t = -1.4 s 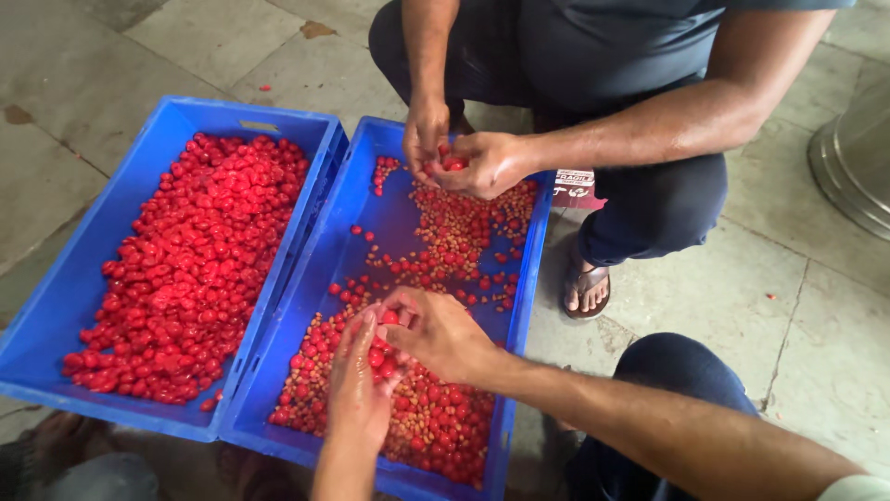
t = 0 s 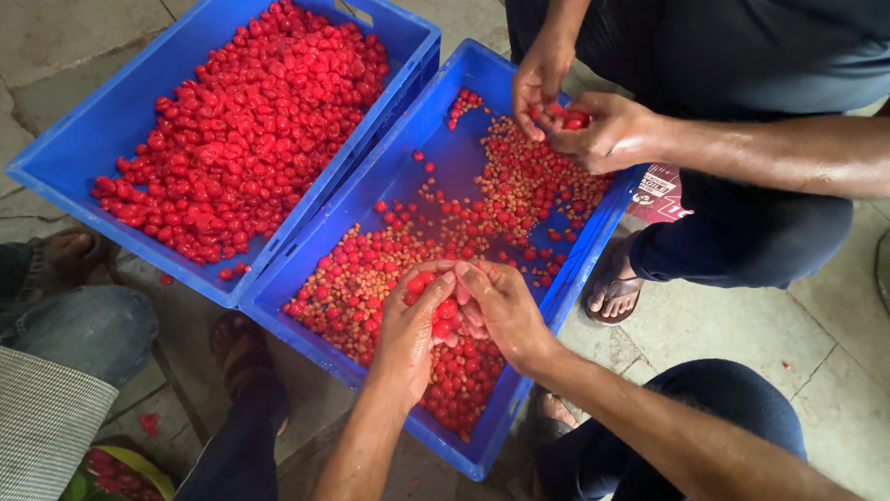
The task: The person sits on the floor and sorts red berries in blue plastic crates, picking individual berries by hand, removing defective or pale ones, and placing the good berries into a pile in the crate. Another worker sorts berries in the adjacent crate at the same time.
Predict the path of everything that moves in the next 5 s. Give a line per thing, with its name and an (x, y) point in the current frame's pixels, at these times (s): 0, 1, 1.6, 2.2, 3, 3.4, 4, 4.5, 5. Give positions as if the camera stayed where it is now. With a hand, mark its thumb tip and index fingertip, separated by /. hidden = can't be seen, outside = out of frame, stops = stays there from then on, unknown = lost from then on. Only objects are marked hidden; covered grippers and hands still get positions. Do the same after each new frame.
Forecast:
handful of red berries: (439, 313) (421, 310) (433, 313) (423, 315) (423, 313) (429, 317) (423, 311) (426, 314) (414, 309)
left hand: (447, 276)/(453, 269) (426, 279)/(436, 274) (427, 275)/(438, 268) (426, 276)/(436, 270) (419, 271)/(431, 261) (430, 278)/(436, 269) (419, 268)/(438, 258) (427, 275)/(436, 270) (402, 266)/(422, 266)
right hand: (467, 262)/(468, 296) (456, 272)/(448, 267) (450, 263)/(454, 294) (461, 274)/(453, 289) (451, 257)/(451, 286) (454, 264)/(451, 293) (454, 260)/(447, 281) (453, 277)/(448, 293) (424, 296)/(428, 289)

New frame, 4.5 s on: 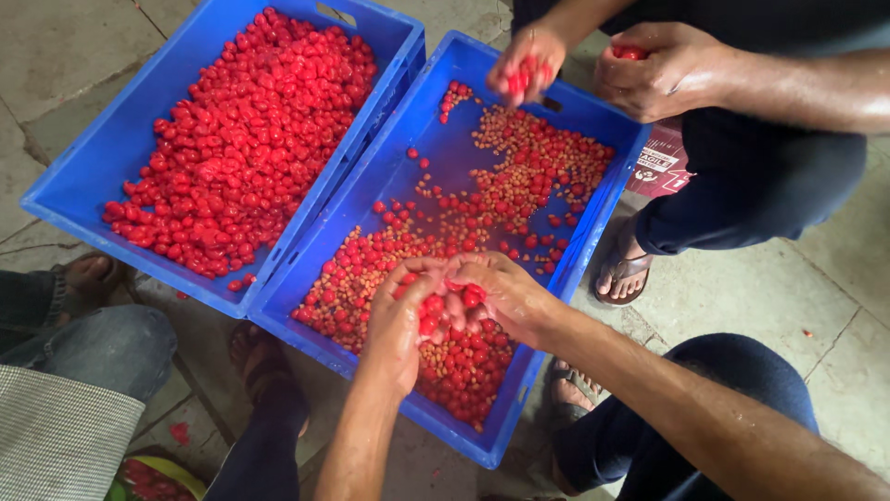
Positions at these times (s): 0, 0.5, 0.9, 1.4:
left hand: (426, 271)/(435, 265) (401, 264)/(422, 262) (427, 270)/(434, 264) (399, 260)/(420, 249)
right hand: (450, 270)/(447, 287) (424, 292)/(429, 284) (443, 263)/(443, 290) (458, 245)/(452, 267)

